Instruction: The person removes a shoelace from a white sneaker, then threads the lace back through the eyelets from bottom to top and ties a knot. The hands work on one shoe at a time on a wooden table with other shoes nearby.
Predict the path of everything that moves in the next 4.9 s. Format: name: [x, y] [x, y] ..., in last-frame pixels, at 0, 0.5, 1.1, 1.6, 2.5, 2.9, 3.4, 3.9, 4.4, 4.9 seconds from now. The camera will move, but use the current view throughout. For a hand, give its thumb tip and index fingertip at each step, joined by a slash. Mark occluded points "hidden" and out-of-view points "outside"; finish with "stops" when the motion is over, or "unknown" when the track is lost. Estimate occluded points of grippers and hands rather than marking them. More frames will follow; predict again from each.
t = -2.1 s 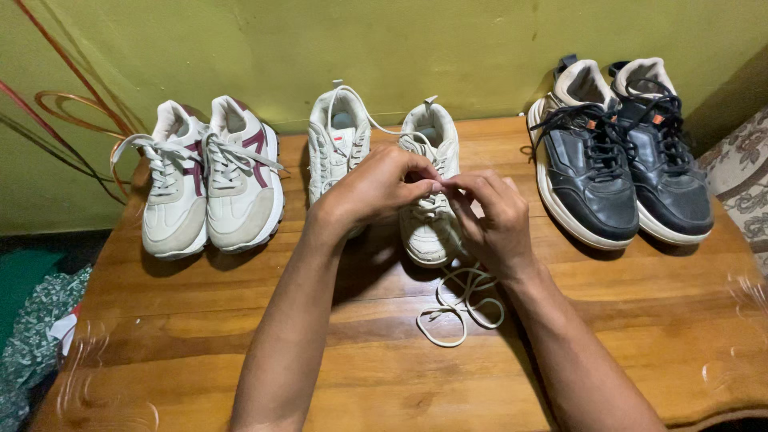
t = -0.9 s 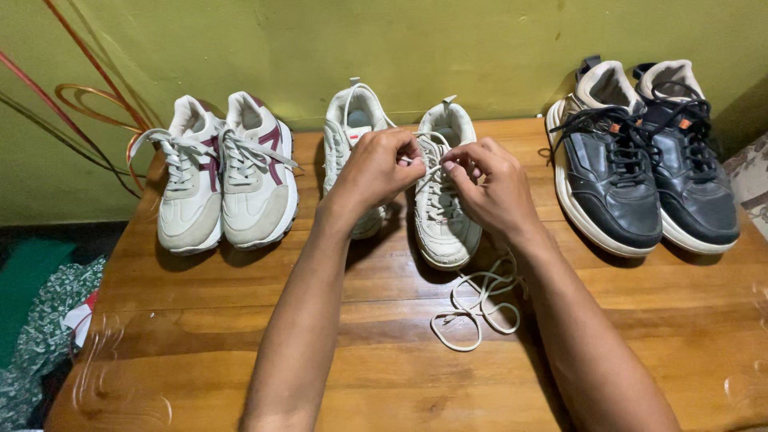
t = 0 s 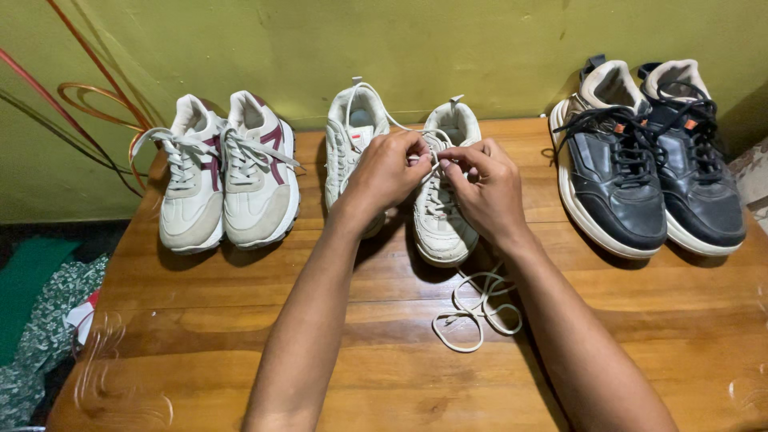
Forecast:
cream shoelace: [437, 169] [436, 170] [435, 169] [435, 170] [472, 154] [487, 155] [487, 155] [485, 162] [454, 184] [452, 183]
left hand: [428, 157]/[422, 152] [433, 154]/[432, 143] [437, 157]/[437, 140] [436, 156]/[433, 141] [418, 168]/[423, 135] [420, 159]/[430, 131] [441, 185]/[442, 153] [441, 193]/[443, 139] [433, 160]/[442, 128] [448, 157]/[449, 145]
right hand: [446, 164]/[443, 152] [452, 165]/[448, 151] [450, 161]/[450, 150] [445, 164]/[445, 154] [662, 128]/[654, 129] outside/[755, 151] outside [642, 138]/[647, 133] [477, 186]/[483, 153] [473, 180]/[480, 166]

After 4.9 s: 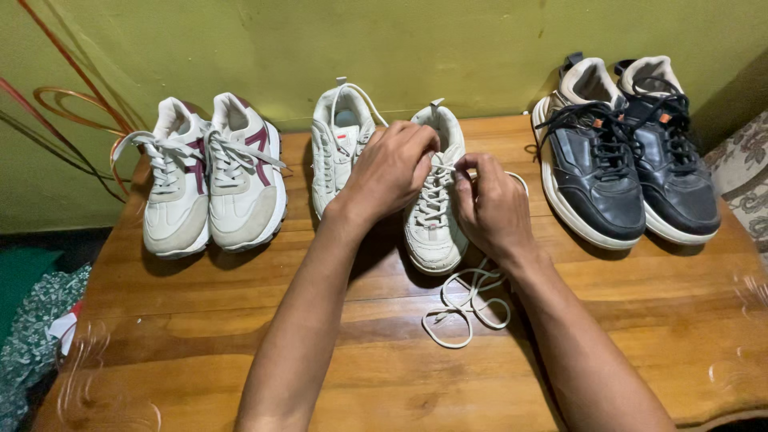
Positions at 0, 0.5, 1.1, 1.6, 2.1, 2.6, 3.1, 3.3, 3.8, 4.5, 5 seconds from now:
cream shoelace: [438, 180] [444, 161] [436, 169] [437, 169] [437, 172] [451, 165] [455, 165] [452, 166] [432, 180] [438, 173] [439, 168]
left hand: [433, 154]/[433, 142] [445, 165]/[444, 139] [424, 149]/[422, 143] [430, 156]/[428, 163] [440, 157]/[437, 160] [434, 152]/[434, 157] [415, 159]/[411, 160] [409, 158]/[404, 152] [410, 159]/[403, 171] [427, 158]/[433, 155] [436, 162]/[438, 151]
right hand: [458, 176]/[465, 162] [469, 144]/[478, 133] [448, 150]/[453, 141] [444, 172]/[449, 162] [444, 187]/[456, 173] [550, 158]/[535, 171] [641, 108]/[626, 126] [639, 113]/[613, 133] [448, 182]/[463, 163] [484, 152]/[470, 161] [455, 165]/[445, 152]

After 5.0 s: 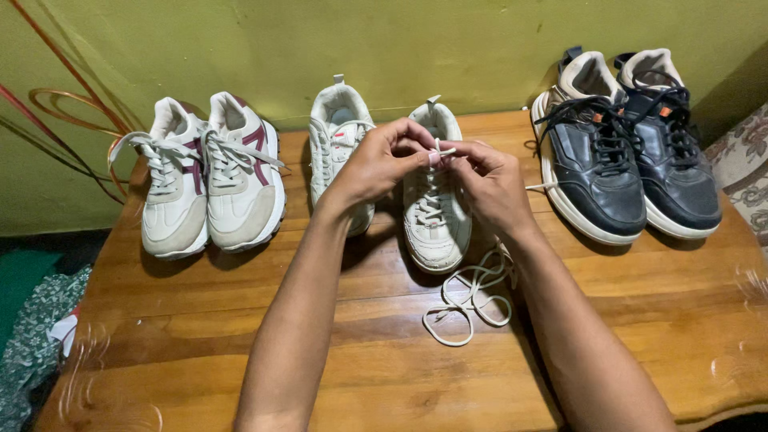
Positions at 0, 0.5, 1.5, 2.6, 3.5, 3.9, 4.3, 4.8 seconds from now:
cream sneaker: [436, 193] [436, 193] [436, 193] [436, 193] [448, 193] [450, 190] [463, 161] [475, 151]
cream shoelace: [472, 298] [472, 298] [472, 298] [472, 298] [472, 298] [482, 299] [491, 309] [512, 299]
cream shoelace: [436, 163] [437, 162] [438, 168] [437, 168] [447, 162] [473, 131] stops
left hand: [432, 158]/[434, 147] [433, 146]/[427, 143] [434, 150]/[427, 151] [401, 132]/[389, 143] [401, 152]/[387, 154] [458, 273]/[434, 167] [460, 231]/[446, 142] [453, 210]/[429, 132]
right hand: [452, 161]/[441, 148] [441, 168]/[446, 156] [447, 166]/[447, 154] [473, 173]/[489, 171] [517, 134]/[526, 142] [504, 272]/[500, 239] [508, 296]/[511, 283] [545, 270]/[552, 257]

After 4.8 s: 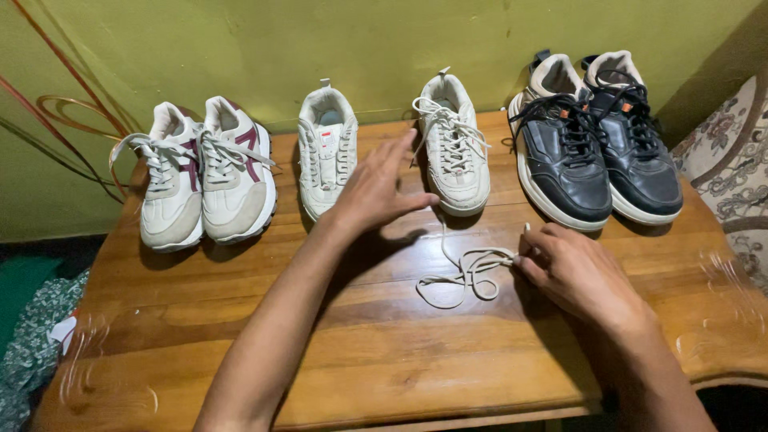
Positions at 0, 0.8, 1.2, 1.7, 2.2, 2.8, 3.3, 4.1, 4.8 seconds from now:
cream sneaker: [328, 160] [358, 175] stops
cream shoelace: [468, 271] [440, 262] [420, 252] [423, 200] [400, 208] [451, 216] [472, 219] [436, 223] [471, 217]
left hand: [433, 204]/[409, 130] [388, 228]/[341, 174] [410, 250]/[405, 235] [284, 202]/[286, 222] [271, 202]/[282, 220] [381, 261]/[371, 262] [392, 263]/[376, 263] [346, 239]/[345, 229] [375, 256]/[370, 247]
right hand: [519, 258]/[526, 246] [456, 257]/[455, 242] [431, 238]/[434, 226] [558, 165]/[559, 160] [534, 185]/[544, 149] [418, 274]/[411, 251] [397, 278]/[383, 255] [491, 225]/[481, 227] [397, 254]/[388, 250]

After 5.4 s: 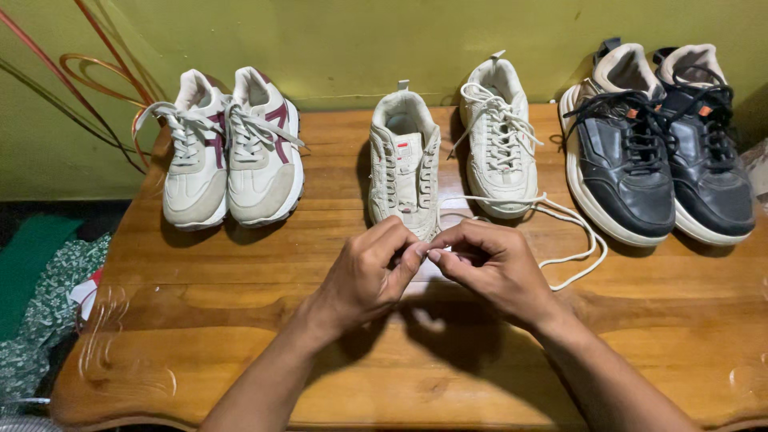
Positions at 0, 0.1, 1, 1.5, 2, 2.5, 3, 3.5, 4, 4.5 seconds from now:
left hand: [421, 248]/[413, 251] [422, 244]/[410, 251] [412, 265]/[418, 249] [414, 261]/[414, 248] [408, 242]/[401, 237] [415, 262]/[415, 250] [410, 241]/[404, 243] [410, 258]/[414, 238] [411, 262]/[412, 252] [416, 263]/[411, 253]

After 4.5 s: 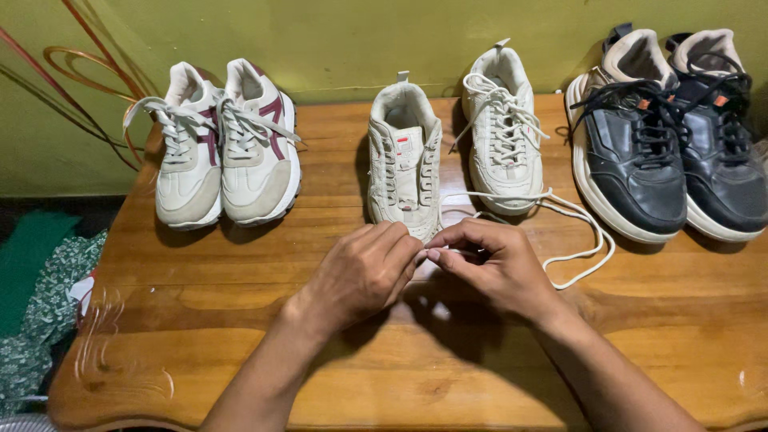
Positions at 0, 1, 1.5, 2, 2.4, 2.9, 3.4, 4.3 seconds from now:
left hand: [418, 262]/[412, 252] [414, 259]/[418, 241] [417, 250]/[415, 252] [422, 244]/[418, 252] [405, 213]/[404, 199] stops
right hand: [437, 257]/[434, 250] [440, 254]/[436, 249] [438, 256]/[435, 242] [436, 249]/[438, 237] [429, 216]/[432, 203] [423, 221]/[428, 207] stops

